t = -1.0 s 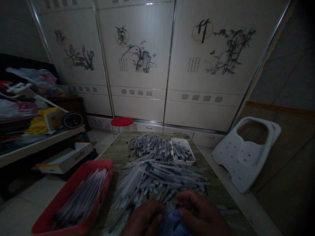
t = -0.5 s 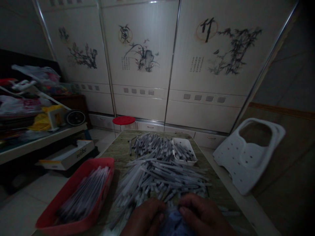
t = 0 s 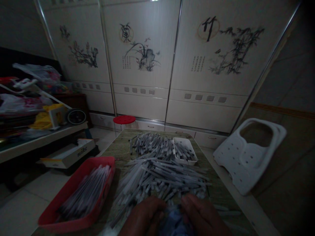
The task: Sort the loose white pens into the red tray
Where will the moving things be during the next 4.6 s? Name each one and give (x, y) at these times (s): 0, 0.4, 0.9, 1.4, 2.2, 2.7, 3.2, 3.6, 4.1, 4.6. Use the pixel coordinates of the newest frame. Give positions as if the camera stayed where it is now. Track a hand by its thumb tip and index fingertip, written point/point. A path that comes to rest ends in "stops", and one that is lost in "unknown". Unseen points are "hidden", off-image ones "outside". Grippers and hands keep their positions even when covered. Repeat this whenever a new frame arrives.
left hand: (162, 213)/(166, 216) (161, 218)/(167, 219) (161, 219)/(168, 219) (163, 220)/(169, 219) (168, 224)/(171, 230) (165, 219)/(170, 219) (171, 228)/(176, 227) (170, 224)/(175, 222) (147, 191)/(149, 191) (148, 192)/(148, 195)
right hand: (183, 199)/(185, 220) (180, 203)/(189, 221) (181, 205)/(188, 221) (182, 203)/(186, 220) (183, 208)/(187, 221) (181, 200)/(186, 217) (183, 201)/(192, 218) (181, 201)/(185, 216) (199, 189)/(199, 200) (203, 187)/(204, 198)

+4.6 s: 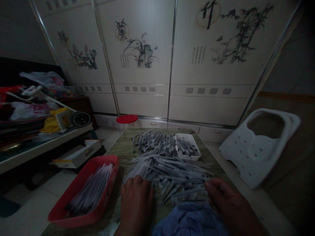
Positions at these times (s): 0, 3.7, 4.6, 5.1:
white pen: hidden (159, 188) (89, 165) hidden
left hand: (150, 188)/(150, 192) (151, 183)/(151, 175) (88, 179)/(87, 180) (93, 181)/(96, 187)

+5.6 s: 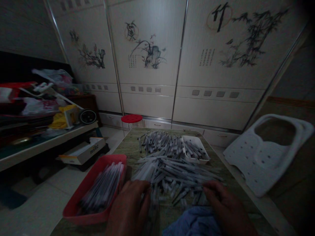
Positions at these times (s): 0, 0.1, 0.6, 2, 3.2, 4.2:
left hand: (148, 192)/(152, 191) (149, 197)/(155, 196) (167, 210)/(169, 214) (177, 209)/(175, 217) (170, 198)/(175, 194) (146, 188)/(150, 186)
right hand: (205, 189)/(202, 190) (204, 189)/(201, 192) (200, 191)/(197, 194) (190, 209)/(181, 206) (228, 188)/(219, 183) (227, 187)/(220, 184)

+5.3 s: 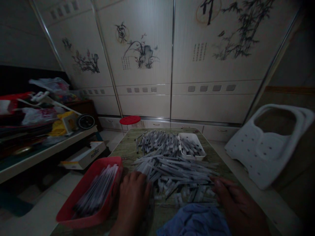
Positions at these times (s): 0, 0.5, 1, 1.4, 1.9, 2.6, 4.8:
white pen: hidden hidden (151, 170) (174, 181) (179, 186) (184, 189) hidden
left hand: (146, 183)/(147, 181) (143, 181)/(144, 181) (142, 177)/(142, 177) (157, 185)/(159, 189) (162, 187)/(160, 190) (168, 190)/(166, 194) (120, 178)/(123, 206)
right hand: (216, 183)/(211, 180) (216, 182)/(211, 179) (215, 179)/(208, 179) (226, 177)/(218, 178) (223, 176)/(215, 178) (216, 176)/(206, 180) (160, 194)/(153, 189)

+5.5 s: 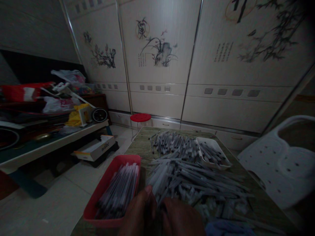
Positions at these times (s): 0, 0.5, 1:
right hand: (169, 214)/(164, 213) (198, 199)/(190, 199) (178, 212)/(171, 207)

